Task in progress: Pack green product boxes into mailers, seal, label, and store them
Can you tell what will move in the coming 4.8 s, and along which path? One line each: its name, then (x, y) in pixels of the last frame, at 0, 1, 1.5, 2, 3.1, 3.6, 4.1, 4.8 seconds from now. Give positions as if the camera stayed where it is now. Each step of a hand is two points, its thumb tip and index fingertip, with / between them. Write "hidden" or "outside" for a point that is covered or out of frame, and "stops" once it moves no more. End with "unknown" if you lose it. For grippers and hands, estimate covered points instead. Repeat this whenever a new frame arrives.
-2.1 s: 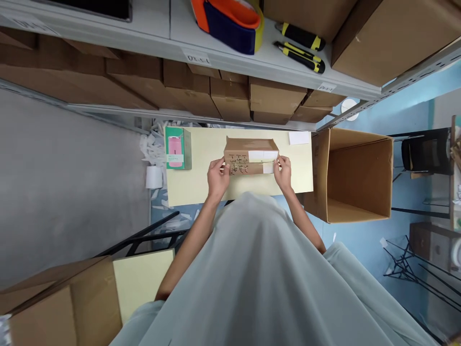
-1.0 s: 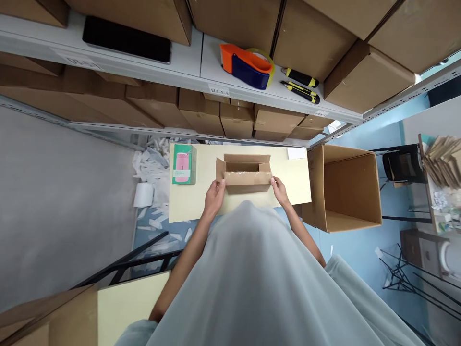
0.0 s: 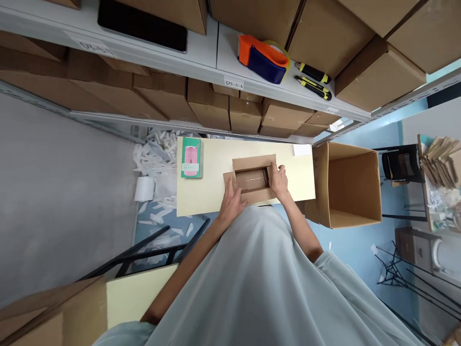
small brown cardboard mailer box: (253, 180) (243, 199) (183, 274) outside outside outside outside outside
clear plastic cushioning wrap: hidden outside outside outside outside (130, 340) (143, 312) (136, 323)
left hand: (249, 200)/(245, 191) (240, 220)/(222, 209) (196, 291)/(166, 295) unknown
right hand: (270, 179)/(271, 163) (268, 177)/(263, 169) (193, 246)/(187, 227) (122, 322)/(119, 318) outside outside unknown

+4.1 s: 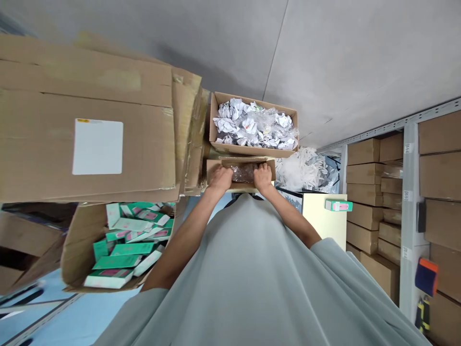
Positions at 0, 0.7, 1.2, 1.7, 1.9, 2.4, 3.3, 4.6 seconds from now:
small brown cardboard mailer box: (241, 175) (243, 177) (280, 194) (336, 244) (343, 252) (348, 256) (376, 267) (329, 245)
green and pink product box: (339, 206) (339, 206) (339, 206) (339, 206) (339, 206) (339, 206) hidden (333, 248)
clear plastic cushioning wrap: (243, 173) (244, 174) (272, 190) (313, 229) (319, 236) (325, 243) (343, 251) hidden
left hand: (231, 178)/(233, 178) (223, 182)/(216, 167) (250, 185)/(256, 180) (319, 218)/(323, 216) (327, 227)/(331, 226) (339, 225)/(341, 219) unknown

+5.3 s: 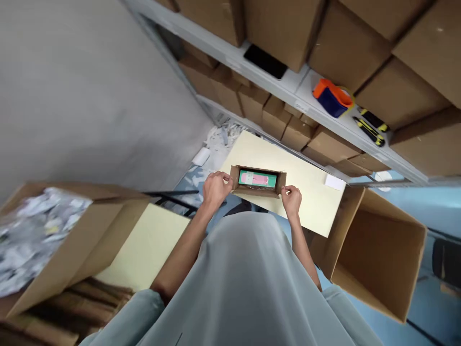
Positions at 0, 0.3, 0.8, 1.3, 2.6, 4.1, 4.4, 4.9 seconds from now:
small brown cardboard mailer box: (258, 181) (212, 201) (94, 278) (44, 309) (27, 318) stops
green and pink product box: (257, 179) (207, 201) (79, 288) (22, 323) outside stops
clear plastic cushioning wrap: hidden hidden (17, 234) (17, 234) outside outside (65, 293) (82, 279)
left hand: (229, 179)/(230, 181) (179, 213)/(181, 215) (72, 307)/(83, 304) (26, 328)/(34, 320) outside outside outside/(13, 335) (27, 325)/(60, 307)
right hand: (283, 187)/(282, 192) (243, 191)/(245, 195) (136, 235)/(146, 235) (72, 249)/(83, 246) outside outside (12, 288)/(51, 270) (42, 285)/(75, 252)

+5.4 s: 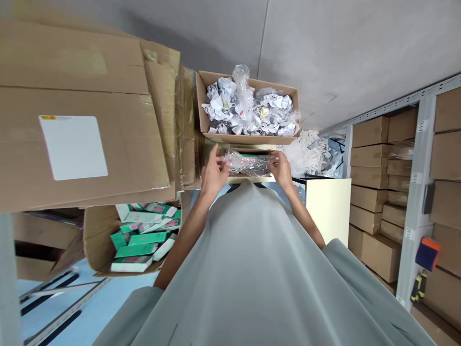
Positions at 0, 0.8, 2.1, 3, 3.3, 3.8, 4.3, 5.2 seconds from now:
small brown cardboard mailer box: (247, 167) (247, 167) (272, 184) (346, 245) (344, 243) (341, 241) (342, 244) (361, 244)
green and pink product box: (249, 162) (249, 162) (274, 182) (353, 248) (352, 248) hidden hidden hidden
clear plastic cushioning wrap: (247, 163) (246, 162) (268, 181) (335, 236) (334, 235) hidden hidden hidden
left hand: (226, 163)/(225, 151) (236, 167)/(243, 163) (242, 175)/(243, 164) (334, 222)/(333, 219) (333, 231)/(332, 226) (333, 222)/(337, 221) (334, 225)/(333, 225) (421, 255)/(422, 257)
right hand: (269, 163)/(269, 153) (260, 164)/(255, 159) (294, 199)/(291, 200) (335, 255)/(331, 253) (329, 246)/(328, 245) (329, 248)/(334, 244) (335, 252)/(333, 247) (415, 249)/(419, 249)

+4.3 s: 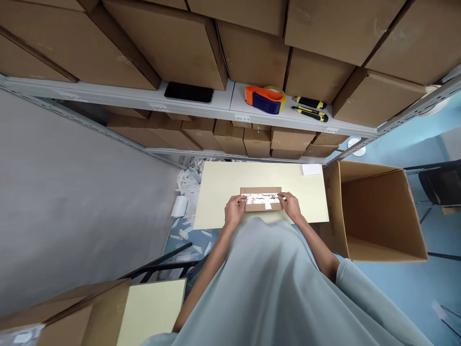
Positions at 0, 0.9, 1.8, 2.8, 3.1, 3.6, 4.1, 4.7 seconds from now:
small brown cardboard mailer box: (261, 199) (244, 194) stops
orange and blue tape dispenser: (264, 99) (257, 94) (245, 185) (247, 214) (266, 209) (268, 191) stops
left hand: (245, 199)/(247, 198) (251, 117)/(257, 113) (247, 205)/(248, 205) (228, 210)/(229, 212) (218, 209)/(218, 212) (229, 200)/(230, 202) (240, 198)/(241, 200) (246, 195)/(245, 196)
right hand: (280, 196)/(276, 195) (264, 104)/(266, 95) (246, 197)/(250, 191) (252, 225)/(259, 217) (268, 215)/(278, 212) (272, 197)/(281, 192) stops

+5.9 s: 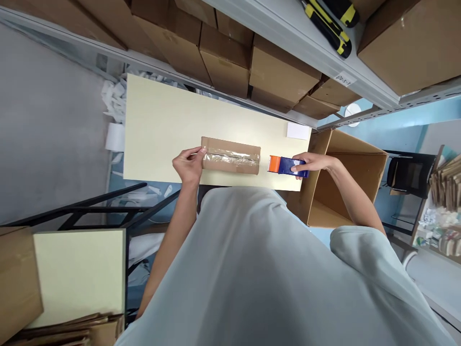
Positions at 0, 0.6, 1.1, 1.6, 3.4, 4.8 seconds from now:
small brown cardboard mailer box: (230, 157) (231, 156) (233, 156) (234, 166) (231, 156) (219, 140)
orange and blue tape dispenser: (288, 166) (280, 165) (283, 165) (286, 64) outside outside
left hand: (205, 149)/(203, 150) (205, 148)/(202, 150) (205, 148)/(197, 144) (279, 96)/(284, 70) (208, 150)/(211, 151) (191, 154)/(188, 145)
right hand: (291, 174)/(294, 172) (274, 171)/(282, 169) (274, 170)/(274, 169) (284, 92)/(283, 75) (255, 152)/(260, 147) (244, 166)/(240, 160)

